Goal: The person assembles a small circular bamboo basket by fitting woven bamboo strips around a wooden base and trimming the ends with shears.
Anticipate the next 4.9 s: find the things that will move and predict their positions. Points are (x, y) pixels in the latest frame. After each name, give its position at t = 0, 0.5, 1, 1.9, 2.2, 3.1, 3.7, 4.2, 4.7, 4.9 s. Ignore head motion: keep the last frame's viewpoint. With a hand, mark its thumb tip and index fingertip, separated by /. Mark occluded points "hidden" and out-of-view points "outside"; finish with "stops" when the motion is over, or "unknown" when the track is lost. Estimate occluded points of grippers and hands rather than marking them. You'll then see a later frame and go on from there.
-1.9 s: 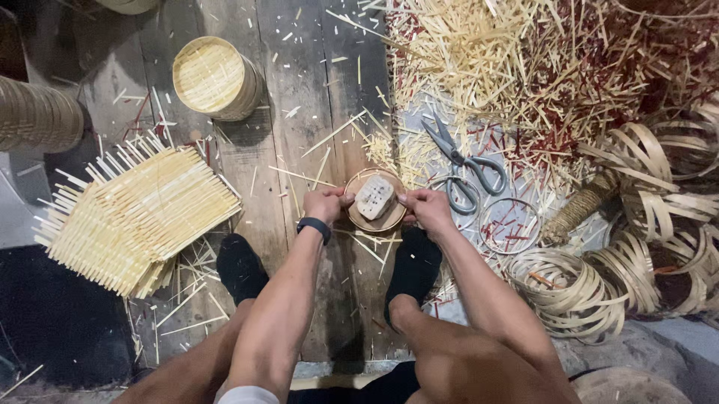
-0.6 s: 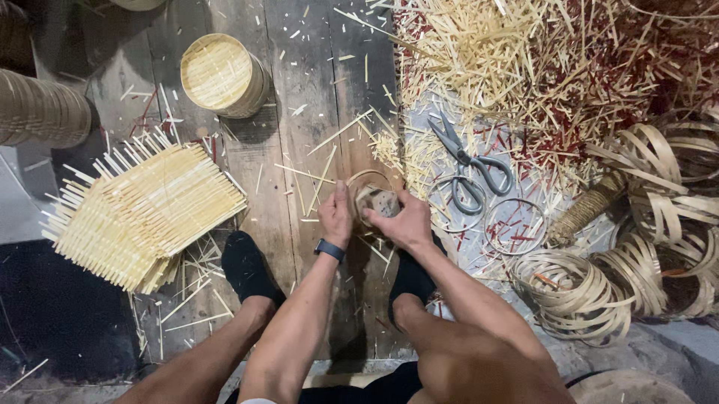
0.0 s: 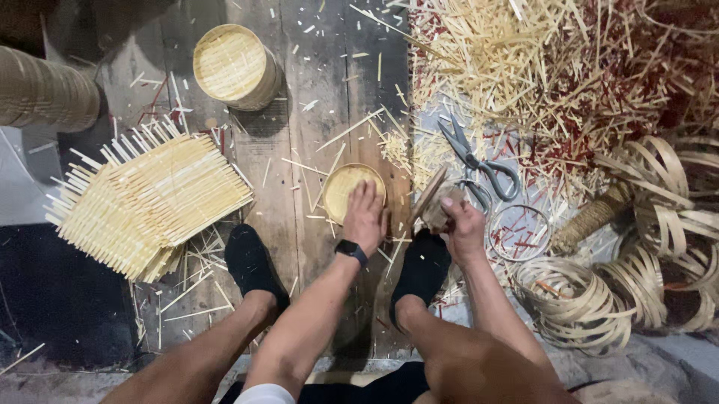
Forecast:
round wooden mold with block handle: (438, 202) (439, 212) (432, 214) (368, 197) (367, 196) (365, 193) hidden hidden hidden hidden
small round bamboo basket: (353, 194) (223, 60) stops
woven bamboo mat: (185, 189) (185, 189) (185, 189) (185, 189) (185, 187) (150, 164) (371, 199) (368, 198) (370, 203) (370, 203)
thin bamboo ring: (466, 208) (466, 208) (466, 208) (466, 208) (466, 208) (466, 208) (466, 208) (466, 208) (466, 208) (492, 203)
left hand: (384, 213)/(378, 189) (244, 106)/(253, 93) (246, 104)/(256, 90) (229, 179)/(222, 160) (211, 215)/(189, 186) (171, 169)/(174, 160) (356, 221)/(351, 219) (338, 201)/(329, 193) (320, 182)/(293, 167) (338, 160)/(323, 147)
right hand: (448, 202)/(442, 203) (449, 213)/(441, 209) (442, 213)/(437, 213) (394, 204)/(392, 207) (398, 206)/(394, 218) (410, 205)/(404, 208) (395, 201)/(399, 196) (391, 200)/(398, 192) (484, 182)/(495, 174) (483, 174)/(489, 168)

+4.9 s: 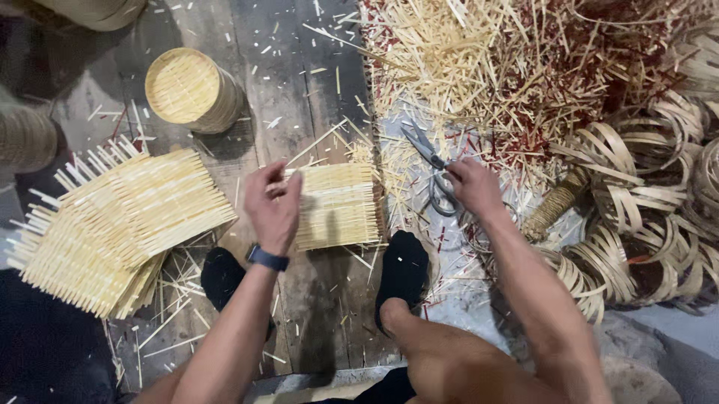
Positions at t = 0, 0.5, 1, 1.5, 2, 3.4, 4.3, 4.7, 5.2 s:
thin bamboo ring: (452, 202) (398, 248) (321, 181) (331, 216) (342, 203) stops
left hand: (300, 173)/(285, 162) (333, 131)/(345, 191) (263, 166)/(285, 168) (293, 170)/(292, 184) (306, 191)/(303, 191) (307, 207)/(296, 209) (311, 204)/(303, 198) (312, 205)/(304, 199) (341, 171)/(341, 166)
right hand: (441, 177)/(446, 170) (357, 201)/(370, 197) (374, 155)/(359, 168) (358, 167)/(374, 194) (374, 190)/(380, 187) (369, 202)/(379, 199) (371, 199)/(376, 194) (371, 198)/(374, 194) (344, 221)/(344, 242)

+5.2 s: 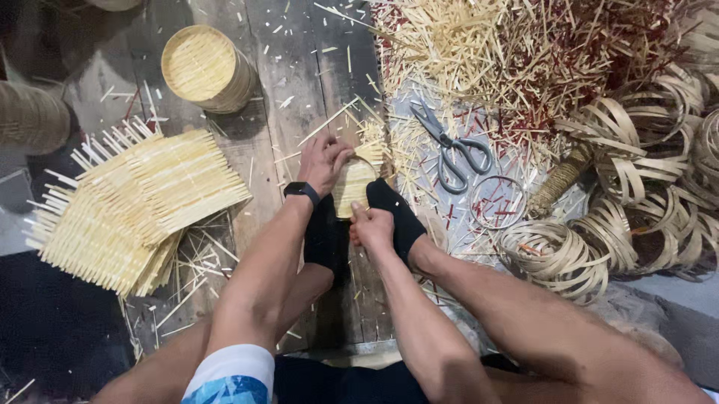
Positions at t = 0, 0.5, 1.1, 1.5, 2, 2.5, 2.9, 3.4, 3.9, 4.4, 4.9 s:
round wooden mold with block handle: hidden hidden hidden (379, 193) (353, 187) (363, 181) (365, 182) (369, 185) (361, 188) stops
woven bamboo mat: (354, 183) (356, 184) (359, 193) (377, 171) (351, 180) (361, 174) (363, 177) (366, 183) (361, 187) stops
thin bamboo ring: (352, 187) (353, 187) (358, 197) (356, 193) (352, 187) (362, 181) (364, 182) (366, 186) (360, 188) stops
metal shears: (447, 144) (447, 144) (447, 144) (447, 144) (449, 147) (454, 182) (411, 176) (410, 170) stops
left hand: (349, 152)/(349, 147) (355, 150)/(347, 155) (354, 159)/(345, 169) (358, 185)/(359, 172) (367, 199)/(342, 162) (369, 200)/(369, 158) (368, 197)/(348, 162) (364, 202)/(362, 162) (380, 199)/(368, 167) (372, 204)/(353, 167) (370, 206)/(351, 166)
right hand: (353, 203)/(354, 223) (358, 206)/(356, 219) (378, 174)/(385, 185) (503, 125)/(521, 129) (452, 178)/(468, 156) (441, 198)/(457, 194) (419, 196)/(439, 179) (428, 182)/(441, 168) stops

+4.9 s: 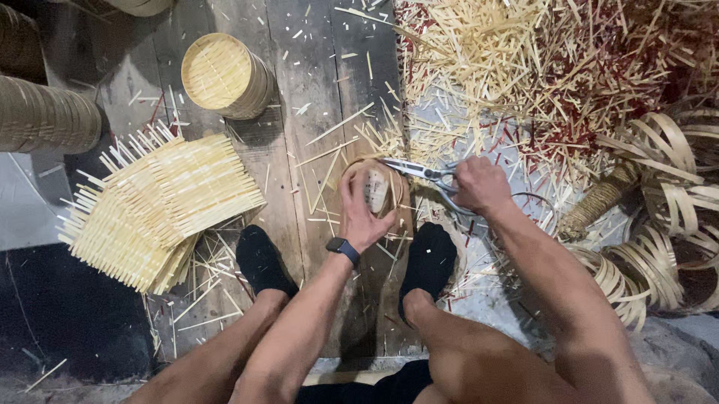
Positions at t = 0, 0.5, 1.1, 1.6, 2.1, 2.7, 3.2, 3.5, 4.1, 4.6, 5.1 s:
round wooden mold with block handle: (375, 192) (375, 194) (371, 195) (377, 199) (376, 198) (394, 203) (392, 206) (386, 200) (403, 230) (402, 228) (398, 204)
woven bamboo mat: (373, 192) (372, 193) (371, 195) (375, 196) (377, 197) (395, 202) (392, 208) (387, 201) (398, 209) (395, 209) (387, 184)
thin bamboo ring: (373, 192) (372, 193) (371, 195) (375, 196) (377, 197) (395, 202) (392, 208) (387, 201) (398, 210) (396, 210) (387, 185)
metal shears: (433, 175) (432, 178) (425, 179) (423, 175) (480, 151) stops
left hand: (386, 211)/(367, 169) (373, 212)/(375, 179) (391, 210)/(379, 182) (388, 215)/(371, 173) (359, 185)/(340, 164) (376, 184)/(362, 182) (356, 196)/(360, 196) (371, 220)/(374, 219) (387, 221)/(386, 200) (391, 214)/(390, 194) (370, 187)/(373, 179)
right hand: (449, 187)/(465, 173) (448, 191)/(462, 178) (441, 191)/(457, 174) (436, 187)/(456, 172) (469, 175)/(499, 162) (414, 186)/(418, 189) (416, 210)/(416, 213) (410, 207)/(412, 210) (419, 212)/(413, 199) (412, 211)/(410, 194) (391, 206)/(408, 201)

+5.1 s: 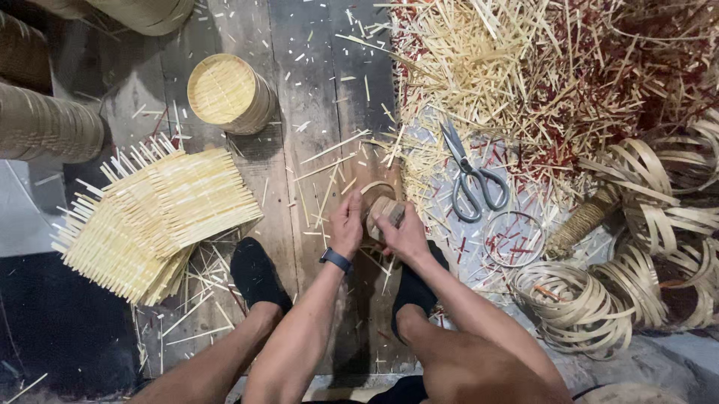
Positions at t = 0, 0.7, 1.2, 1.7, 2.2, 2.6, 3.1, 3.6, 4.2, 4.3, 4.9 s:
round wooden mold with block handle: (383, 214) (420, 216) (417, 222) (419, 221) (403, 216) (355, 207) (351, 206) hidden hidden hidden hidden
woven bamboo mat: (374, 196) (338, 198) (254, 83) (223, 78) stops
thin bamboo ring: (374, 196) (338, 198) (252, 83) (220, 78) hidden hidden hidden hidden hidden hidden hidden
woven bamboo mat: (206, 196) (206, 196) (206, 196) (206, 196) (206, 196) (206, 196) (198, 185) (357, 204) (359, 204) (360, 204) (368, 208)
thin bamboo ring: (515, 239) (515, 239) (515, 239) (515, 239) (515, 239) (515, 239) (515, 239) (515, 239) (515, 239) (515, 239) (533, 229)
left hand: (357, 198)/(361, 191) (375, 202)/(356, 187) (268, 138)/(279, 118) (247, 120)/(251, 102) (273, 139)/(262, 115) (333, 199)/(331, 189) (222, 207)/(224, 202) (361, 245)/(366, 229) (332, 211)/(323, 208) (332, 211)/(321, 205) (307, 191)/(287, 183)
right hand: (377, 217)/(393, 213) (430, 219)/(433, 212) (425, 226)/(437, 210) (427, 226)/(438, 209) (417, 217)/(414, 201) (382, 204)/(384, 207) (384, 207)/(382, 208) (394, 206)/(398, 203) (390, 204)/(394, 202) (395, 205)/(399, 200) (546, 215)/(552, 206)

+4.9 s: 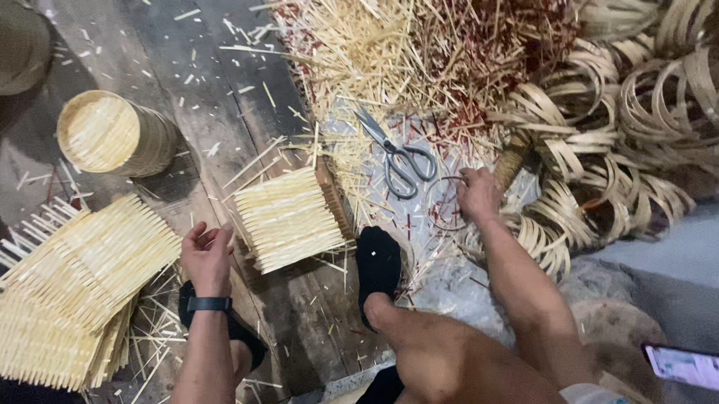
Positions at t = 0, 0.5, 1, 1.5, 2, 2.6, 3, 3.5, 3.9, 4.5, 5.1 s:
thin bamboo ring: (452, 203) (451, 153) (244, 281) (241, 263) (247, 229) (263, 243) (280, 256) (278, 232) (292, 228) (294, 222) (295, 222)
left hand: (227, 228)/(205, 225) (240, 214)/(248, 208) (169, 243)/(201, 245) (177, 217)/(189, 247) (189, 222)/(217, 229) (210, 231)/(224, 253) (235, 222)/(236, 246) (229, 225)/(237, 228) (262, 232)/(256, 227) stops
right hand: (461, 186)/(465, 177) (424, 182)/(428, 177) (268, 194)/(285, 201) (264, 194)/(287, 221) (291, 188)/(283, 198) (296, 178)/(304, 210) (284, 196)/(312, 204) (310, 209)/(314, 201) (318, 210)/(323, 201) stops

